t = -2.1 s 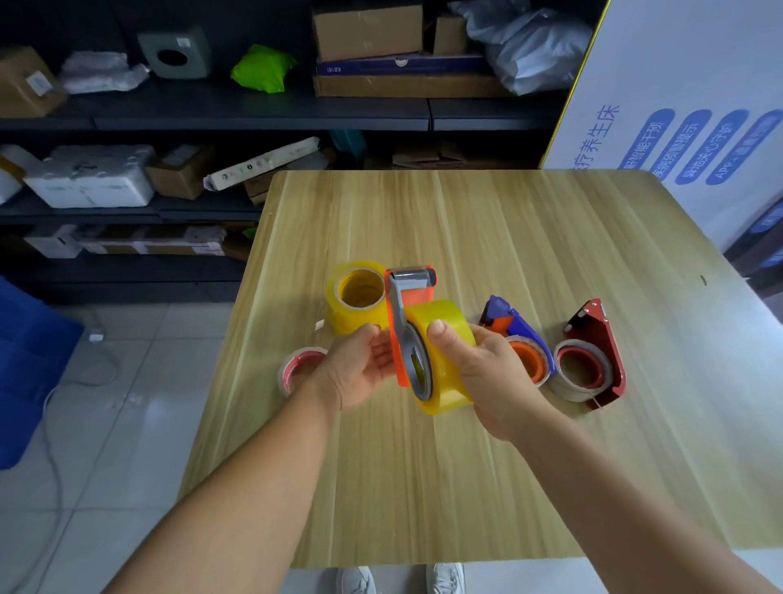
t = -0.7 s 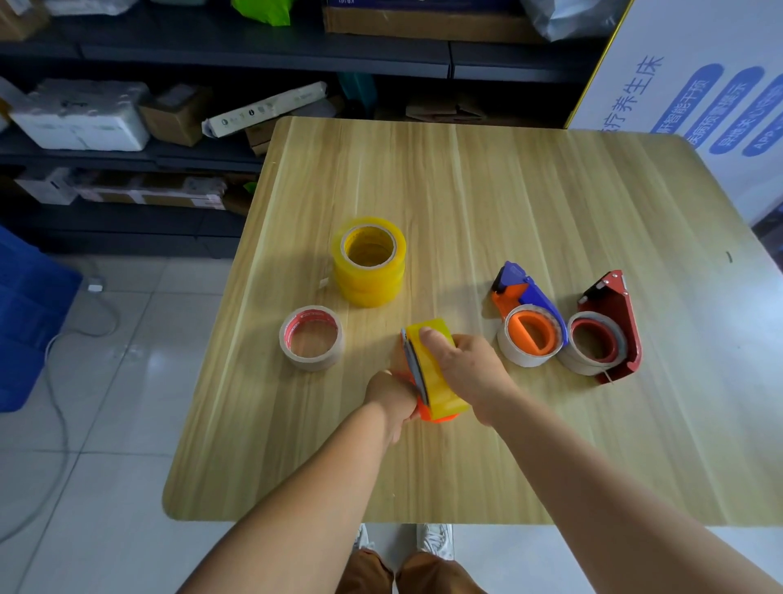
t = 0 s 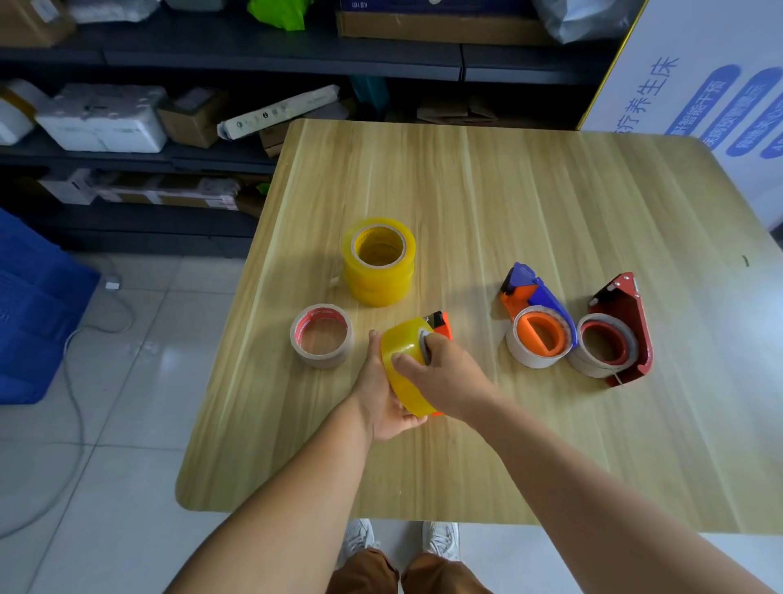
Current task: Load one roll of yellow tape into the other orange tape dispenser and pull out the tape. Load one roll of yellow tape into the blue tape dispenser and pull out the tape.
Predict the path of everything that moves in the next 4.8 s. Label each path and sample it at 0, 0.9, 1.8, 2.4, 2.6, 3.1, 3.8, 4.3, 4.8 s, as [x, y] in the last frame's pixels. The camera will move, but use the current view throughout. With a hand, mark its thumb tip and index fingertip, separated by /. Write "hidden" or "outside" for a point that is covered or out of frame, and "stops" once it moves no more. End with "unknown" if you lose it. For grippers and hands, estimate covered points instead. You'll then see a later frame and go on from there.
orange tape dispenser with grey hub: [434, 349] [439, 338] [423, 328] [428, 340] stops
blue and orange tape dispenser: [533, 306] [533, 306] [533, 306] [533, 306] [533, 306] [527, 302] [512, 296] [502, 302] [505, 299]
thin clear tape roll: [540, 338] [540, 338] [540, 338] [540, 338] [540, 338] [560, 331] [522, 313] [517, 283] [370, 300]
left hand: [377, 330]/[430, 356] [393, 341]/[384, 355] [383, 338]/[368, 331] [429, 313]/[412, 280] [487, 323]/[474, 277] [554, 361]/[527, 290] [533, 347]/[501, 289] [531, 314]/[485, 250] [399, 326]/[339, 267]
right hand: [394, 354]/[420, 367] [379, 390]/[398, 357] [396, 378]/[404, 340] [431, 338]/[447, 293] [500, 333]/[518, 291] [560, 339]/[542, 296] [524, 326]/[529, 288] [520, 290]/[520, 275] [397, 312]/[393, 261]

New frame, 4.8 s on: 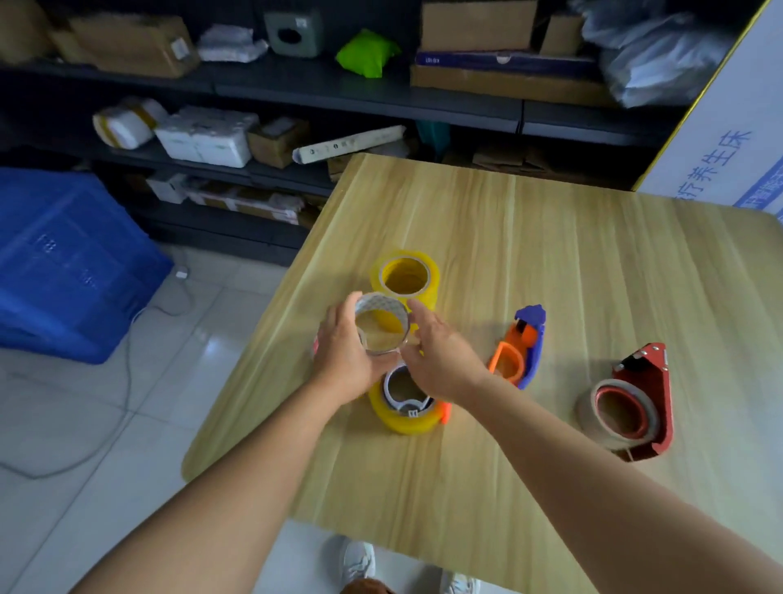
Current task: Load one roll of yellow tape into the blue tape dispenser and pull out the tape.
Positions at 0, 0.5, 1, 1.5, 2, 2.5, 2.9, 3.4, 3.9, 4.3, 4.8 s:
yellow tape roll: [405, 279] [405, 279] [405, 279] [407, 276] [460, 271] [503, 320] [526, 351] [537, 358] [541, 376] [542, 381] [537, 409]
blue and orange tape dispenser: [519, 348] [519, 348] [519, 348] [519, 348] [519, 348] [514, 359] [540, 364] [551, 372] [552, 373] [549, 374] [539, 379]
thin clear tape roll: [380, 323] [340, 333] [330, 310] [318, 310] stops
left hand: [404, 352]/[359, 289] [356, 356]/[318, 304] [337, 334]/[302, 281] [374, 286]/[359, 249] [437, 266]/[417, 269] [481, 308]/[464, 309] [505, 335]/[483, 326] [512, 336]/[502, 332] [517, 356]/[504, 343] [516, 363]/[512, 331] [511, 385]/[505, 367]
right hand: [402, 339]/[408, 292] [365, 358]/[358, 311] [376, 313]/[375, 272] [402, 299]/[396, 281] [450, 305]/[452, 280] [512, 373]/[516, 363] [560, 385]/[559, 385] [584, 401]/[578, 379] [583, 403]/[577, 369] [593, 415]/[583, 376] [595, 413]/[573, 368]

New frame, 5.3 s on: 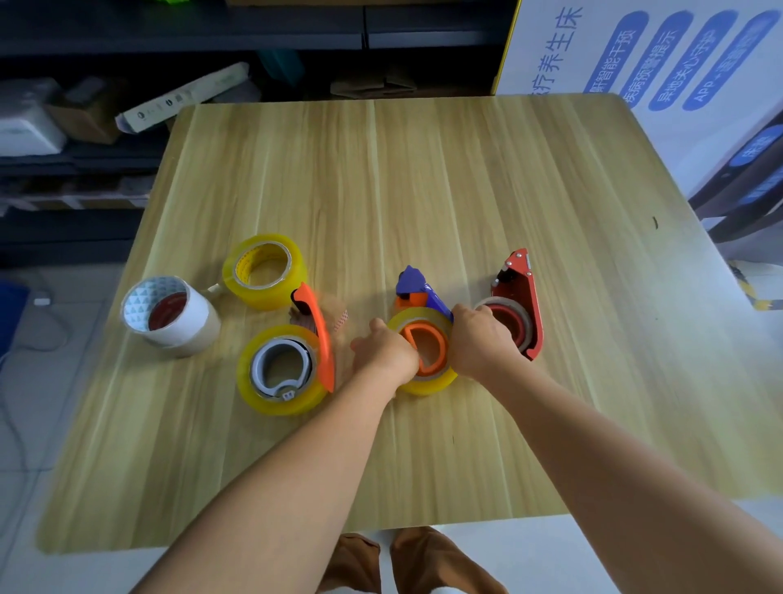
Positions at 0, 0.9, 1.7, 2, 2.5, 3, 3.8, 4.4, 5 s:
yellow tape roll: [422, 349] [412, 353] [414, 333] [415, 324] [402, 318] [399, 322] [394, 316] [401, 324] [394, 307]
blue and orange tape dispenser: [422, 316] [406, 318] [408, 294] [417, 275] [398, 267] [386, 277] [382, 277] [384, 287] [395, 268]
left hand: [399, 349]/[376, 326] [383, 347]/[379, 311] [380, 296]/[388, 302] [393, 267]/[398, 258] [374, 228]/[373, 242] [376, 221]/[368, 235] [363, 227]/[357, 235] [375, 242]/[370, 243] [382, 211]/[381, 255]
right hand: [462, 345]/[456, 320] [395, 346]/[419, 288] [394, 363]/[420, 264] [403, 348]/[417, 256] [403, 334]/[394, 258] [408, 350]/[385, 273] [404, 347]/[384, 274] [416, 360]/[385, 286] [402, 347]/[397, 263]

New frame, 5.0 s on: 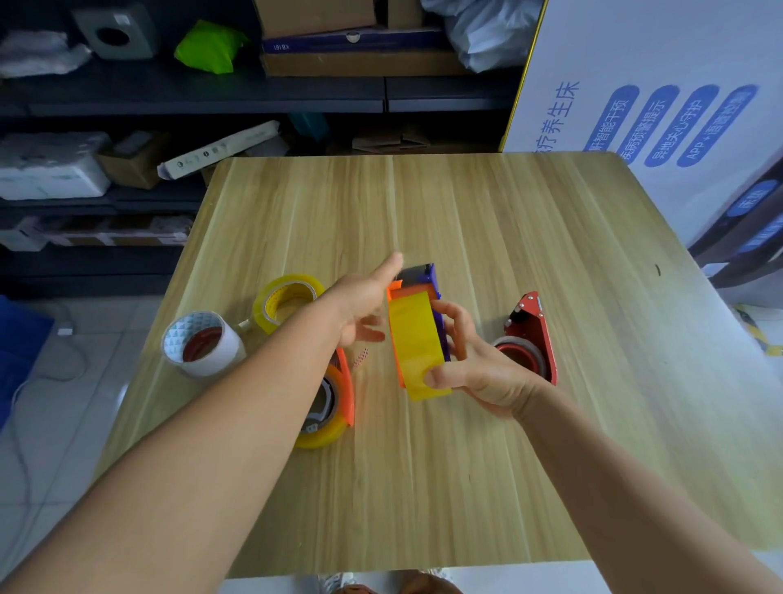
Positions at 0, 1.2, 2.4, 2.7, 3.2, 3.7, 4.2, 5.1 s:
yellow tape roll: [418, 344] [426, 359] [410, 324] hidden hidden hidden [407, 341] [418, 340]
blue and orange tape dispenser: [416, 309] [458, 319] [435, 307] [429, 311] [421, 317] [421, 320] [426, 315] [432, 307]
left hand: [408, 257]/[404, 296] [434, 285]/[424, 295] [435, 237]/[432, 249] [419, 251]/[426, 264] [407, 259]/[415, 267] [407, 266]/[411, 276] [402, 224]/[403, 241] [368, 145]/[377, 176]
right hand: [427, 382]/[419, 305] [430, 348]/[425, 332] [429, 318]/[440, 286] [428, 322]/[440, 286] [421, 332]/[427, 290] [421, 334]/[426, 298] [426, 313]/[428, 301] [428, 312]/[435, 298]

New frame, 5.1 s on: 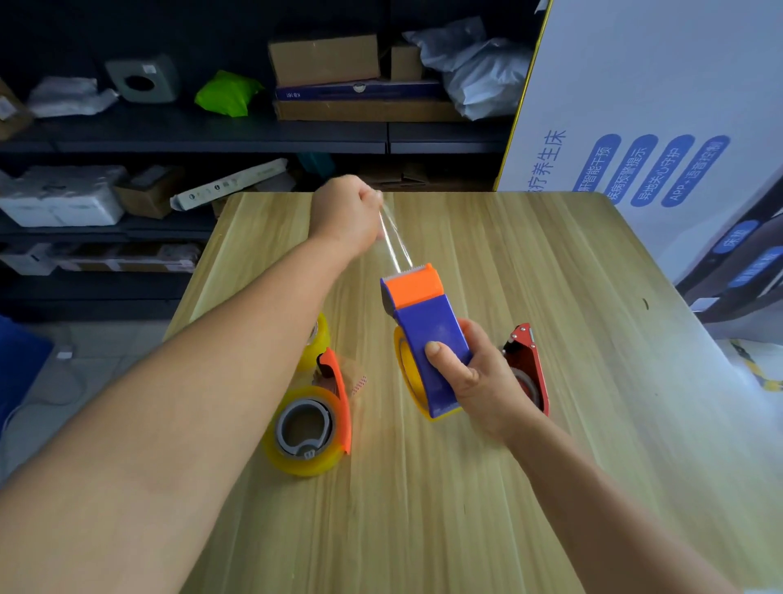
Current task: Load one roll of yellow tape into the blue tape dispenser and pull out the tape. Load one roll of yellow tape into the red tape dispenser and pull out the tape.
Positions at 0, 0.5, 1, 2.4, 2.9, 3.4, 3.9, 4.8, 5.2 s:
yellow tape roll: [414, 367] [431, 382] [435, 380] [456, 390] [447, 405] [445, 412] [444, 415] [437, 416] [437, 416]
blue and orange tape dispenser: [427, 337] [427, 333] [430, 325] [420, 369] [415, 381] [414, 386] [411, 386] [415, 394] [415, 394]
left hand: [370, 189]/[378, 216] [427, 240]/[429, 253] [423, 296]/[433, 294] [423, 384]/[415, 367] [407, 395]/[402, 376] [403, 403]/[402, 387] [401, 405]/[387, 402] [505, 406]/[498, 353] [551, 415]/[516, 355]
right hand: [423, 341]/[430, 328] [423, 322]/[434, 317] [421, 340]/[446, 303] [416, 410]/[424, 371] [403, 422]/[419, 393] [398, 432]/[414, 408] [390, 446]/[409, 393] [520, 391]/[531, 340] [544, 379]/[529, 326]

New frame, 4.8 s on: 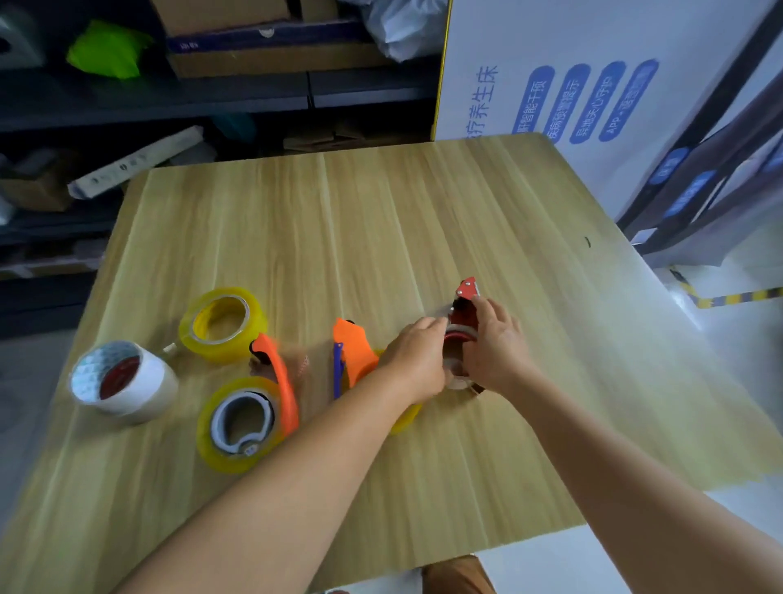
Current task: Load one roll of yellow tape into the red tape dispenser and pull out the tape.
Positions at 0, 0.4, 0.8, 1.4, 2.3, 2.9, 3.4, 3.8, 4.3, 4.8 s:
yellow tape roll: [224, 323] [224, 323] [224, 323] [224, 323] [224, 323] [224, 323] [229, 323] [229, 318] [257, 270] [380, 256]
thin brownish clear tape roll: [459, 356] [475, 344] [472, 332] [470, 312] [397, 294] [408, 287] [408, 287] [408, 287] [408, 287] hidden
red metal tape dispenser: [466, 321] [487, 310] [480, 295] [489, 291] stops
left hand: [453, 366]/[443, 313] [501, 367]/[464, 311] [501, 347]/[459, 295] [504, 334]/[463, 286] [416, 299]/[379, 259] [333, 286]/[297, 251] [213, 346]/[211, 317] [216, 345]/[216, 326] [246, 279]/[227, 248] [375, 272]/[341, 231]
right hand: [467, 349]/[474, 295] [492, 332]/[473, 280] [490, 320]/[476, 281] [483, 298]/[485, 297] [436, 298]/[419, 275] [348, 288]/[343, 254] [243, 311]/[232, 282] [238, 323]/[237, 322] [257, 284]/[258, 274] [381, 283]/[383, 264]

